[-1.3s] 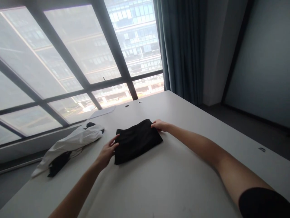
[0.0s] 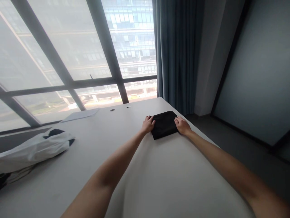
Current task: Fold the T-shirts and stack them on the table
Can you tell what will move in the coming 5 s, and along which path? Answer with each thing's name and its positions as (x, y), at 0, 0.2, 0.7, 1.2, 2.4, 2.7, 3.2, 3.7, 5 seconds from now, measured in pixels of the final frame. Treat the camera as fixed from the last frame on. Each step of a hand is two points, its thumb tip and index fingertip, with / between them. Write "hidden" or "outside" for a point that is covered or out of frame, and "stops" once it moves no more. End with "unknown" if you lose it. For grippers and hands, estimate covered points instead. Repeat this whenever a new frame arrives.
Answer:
white T-shirt: (39, 148) (39, 148) (39, 148) (39, 148) (39, 148) (39, 148) (39, 148) (39, 148) (40, 154)
left hand: (154, 121)/(153, 116) (154, 129)/(151, 122) (158, 136)/(161, 131) (162, 138)/(164, 131) (112, 164)/(116, 154) (112, 168)/(115, 157) (113, 168)/(116, 158) (113, 168)/(116, 158) (61, 167)/(60, 157)
right hand: (176, 120)/(175, 118) (183, 120)/(182, 120) (180, 121)/(182, 120) (177, 122)/(176, 118) (124, 153)/(127, 144) (122, 160)/(125, 150) stops

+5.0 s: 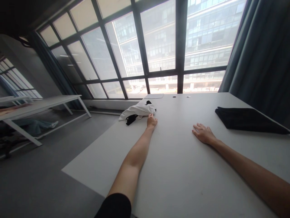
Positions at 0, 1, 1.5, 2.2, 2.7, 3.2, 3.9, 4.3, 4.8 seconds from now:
white T-shirt: (139, 110) (145, 113) (142, 104) (164, 123) (163, 124) (169, 125) (170, 128) (177, 142) (187, 150)
left hand: (155, 119)/(154, 114) (154, 115)/(153, 113) (142, 92)/(144, 94) (177, 126)/(177, 120) (156, 120)/(155, 119) (165, 126)/(160, 126) (162, 124)/(161, 122) (176, 138)/(167, 137) (176, 131)/(179, 128)
right hand: (193, 130)/(193, 126) (193, 130)/(193, 126) (193, 130)/(193, 126) (191, 128)/(189, 122) (186, 132)/(184, 133) (203, 124)/(200, 121) (186, 132)/(183, 125) (198, 122)/(196, 119) (189, 129)/(188, 131)

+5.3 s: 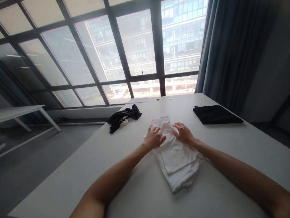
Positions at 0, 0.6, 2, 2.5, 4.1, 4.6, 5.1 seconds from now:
white T-shirt: (173, 151) (172, 149) (169, 142) stops
left hand: (166, 137)/(163, 135) (166, 138)/(159, 136) (161, 133)/(162, 129) stops
right hand: (173, 131)/(171, 127) (168, 145)/(164, 134) (204, 119)/(202, 119) (200, 102)/(201, 100) (237, 114)/(241, 116) (233, 115)/(237, 115) (237, 108)/(240, 108)

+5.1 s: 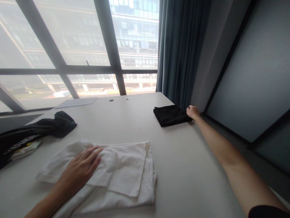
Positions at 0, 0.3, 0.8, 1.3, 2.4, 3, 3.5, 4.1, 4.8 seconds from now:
white T-shirt: (106, 173) (106, 173) (106, 173) (106, 173) (106, 173) (106, 173) (107, 181) (111, 184) (122, 161)
left hand: (100, 160)/(103, 150) (100, 160)/(104, 150) (101, 160)/(104, 150) (101, 160)/(104, 151) (100, 160)/(103, 150) (99, 160)/(104, 151) (50, 191)/(62, 166) (28, 181)/(44, 175) (50, 136)/(60, 133)
right hand: (185, 110)/(187, 109) (174, 113)/(177, 111) (162, 110)/(165, 107) (153, 110)/(155, 106) (187, 101)/(180, 99) (145, 126)/(144, 128) (130, 204)/(122, 191) (146, 162)/(142, 167) (147, 112)/(147, 113)

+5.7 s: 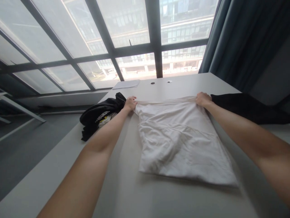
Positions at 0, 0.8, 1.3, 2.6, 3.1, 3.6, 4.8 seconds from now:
white T-shirt: (179, 138) (177, 137) (177, 138) (173, 209) (168, 187) (166, 181) (172, 144)
left hand: (137, 102)/(137, 99) (139, 127)/(140, 126) (140, 123)/(138, 123) outside (125, 172)/(131, 156) (123, 163)/(127, 147) (146, 105)/(143, 102)
right hand: (198, 99)/(198, 99) (188, 125)/(189, 126) (207, 136)/(206, 135) unknown

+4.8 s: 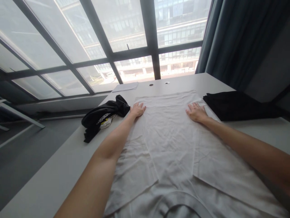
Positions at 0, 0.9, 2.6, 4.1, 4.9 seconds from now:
white T-shirt: (172, 142) (173, 162) (180, 159) (187, 162) (179, 160)
left hand: (146, 106)/(143, 103) (155, 178)/(152, 155) (154, 172)/(152, 152) (156, 183)/(159, 165) (59, 178)/(73, 171)
right hand: (187, 109)/(189, 105) (192, 156)/(196, 155) outside/(276, 134) (247, 152)/(238, 140) unknown

